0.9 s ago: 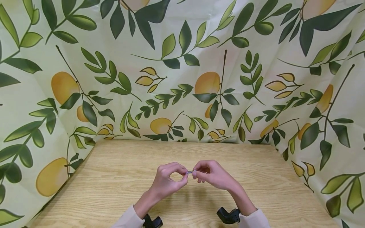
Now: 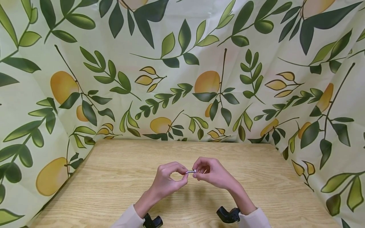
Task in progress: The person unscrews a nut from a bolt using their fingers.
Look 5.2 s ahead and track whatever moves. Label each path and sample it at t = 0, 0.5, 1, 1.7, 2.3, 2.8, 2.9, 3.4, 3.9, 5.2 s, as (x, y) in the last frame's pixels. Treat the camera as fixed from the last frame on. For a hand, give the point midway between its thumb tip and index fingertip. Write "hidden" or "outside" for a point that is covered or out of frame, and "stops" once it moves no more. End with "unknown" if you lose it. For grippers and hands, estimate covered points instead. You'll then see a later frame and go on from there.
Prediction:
silver metal bolt: (190, 172) (191, 172) (190, 172) (191, 171) (190, 170) (188, 169) (188, 168) (183, 162) (175, 156) (173, 156)
small metal nut: (195, 171) (196, 171) (196, 171) (196, 170) (197, 169) (198, 168) (198, 168) (200, 167) (199, 168) (191, 158)
left hand: (188, 177) (188, 177) (188, 177) (188, 177) (187, 176) (186, 173) (186, 173) (182, 165) (175, 158) (172, 158)
right hand: (195, 176) (195, 175) (195, 176) (196, 175) (197, 172) (198, 171) (199, 171) (199, 171) (199, 172) (193, 160)

